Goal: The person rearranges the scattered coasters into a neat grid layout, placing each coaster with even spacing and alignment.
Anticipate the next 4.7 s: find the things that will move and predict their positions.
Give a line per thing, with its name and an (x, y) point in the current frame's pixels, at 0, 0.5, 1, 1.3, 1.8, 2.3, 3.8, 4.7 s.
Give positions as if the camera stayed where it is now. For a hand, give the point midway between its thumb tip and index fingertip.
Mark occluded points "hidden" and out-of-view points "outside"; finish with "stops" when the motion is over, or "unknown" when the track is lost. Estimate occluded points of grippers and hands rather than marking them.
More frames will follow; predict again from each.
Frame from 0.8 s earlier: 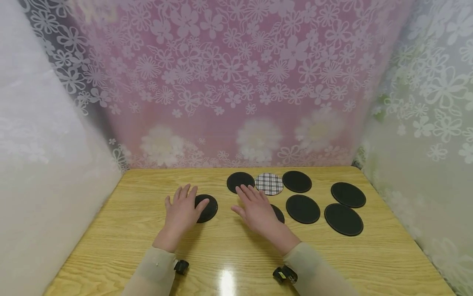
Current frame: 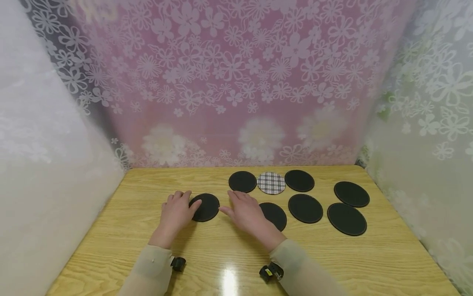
black round coaster: (204, 207) (204, 207) (204, 207) (204, 207) (204, 207) (204, 208) (215, 207) (215, 209)
left hand: (200, 197) (199, 200) (199, 204) (199, 206) (199, 208) (199, 210) (209, 206) (209, 210)
right hand: (229, 199) (225, 201) (225, 204) (224, 205) (222, 207) (222, 207) (233, 204) (233, 206)

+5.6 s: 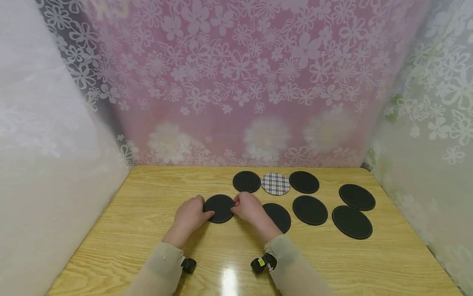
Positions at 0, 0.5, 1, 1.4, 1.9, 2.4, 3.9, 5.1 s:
left hand: (213, 210) (213, 205) (216, 196) (219, 190) (222, 185) (226, 180) (238, 181) (241, 185)
right hand: (238, 206) (238, 203) (247, 196) (256, 190) (263, 185) (265, 179) (262, 181) (262, 184)

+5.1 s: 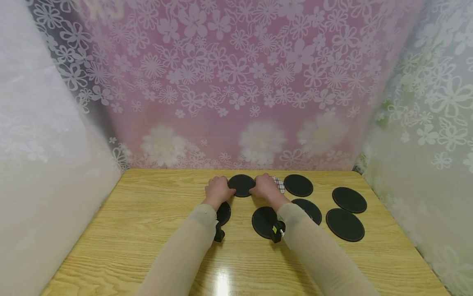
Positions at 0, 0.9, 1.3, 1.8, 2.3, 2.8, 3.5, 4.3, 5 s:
black round coaster: (241, 186) (239, 184) (233, 183) (224, 182) (217, 184) stops
left hand: (237, 187) (234, 185) (228, 183) (219, 183) (213, 185) (212, 186) (211, 188) (211, 188) (212, 183)
right hand: (257, 186) (254, 181) (250, 181) (241, 181) (234, 182) stops

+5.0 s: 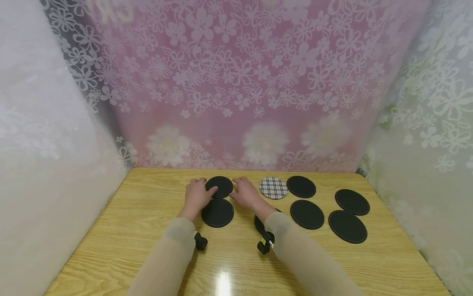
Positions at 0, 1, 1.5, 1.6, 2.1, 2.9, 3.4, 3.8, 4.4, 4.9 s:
left hand: (216, 183) (228, 184) (237, 189) (239, 190) (246, 197) (257, 210) (260, 218) (260, 221) stops
right hand: (236, 186) (256, 189) (268, 196) (270, 198) (280, 205) (287, 214) (288, 219) (287, 221) stops

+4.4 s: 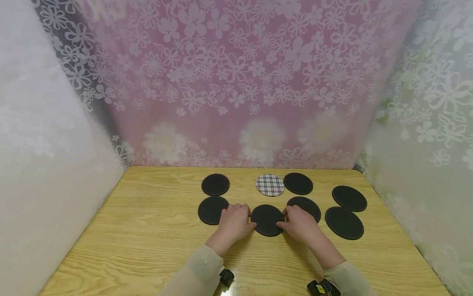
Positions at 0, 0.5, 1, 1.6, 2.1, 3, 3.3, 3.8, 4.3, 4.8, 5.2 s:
black round coaster: (268, 220) (267, 221) (267, 219) (265, 217) (259, 211) (246, 207) (246, 208) (245, 209) (246, 212) stops
left hand: (258, 222) (257, 221) (257, 221) (256, 218) (251, 211) (237, 206) (237, 208) stops
right hand: (284, 220) (286, 220) (285, 215) (283, 211) (278, 206) (263, 200) (263, 201) (263, 202) stops

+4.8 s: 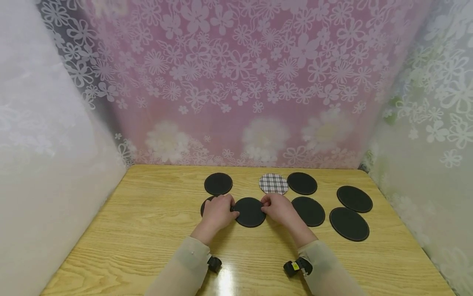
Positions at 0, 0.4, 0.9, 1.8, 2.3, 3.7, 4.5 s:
left hand: (241, 211) (241, 210) (241, 210) (248, 193) (256, 183) (265, 182) (264, 184)
right hand: (266, 206) (266, 205) (266, 206) (281, 190) (288, 183) (288, 190) (287, 187)

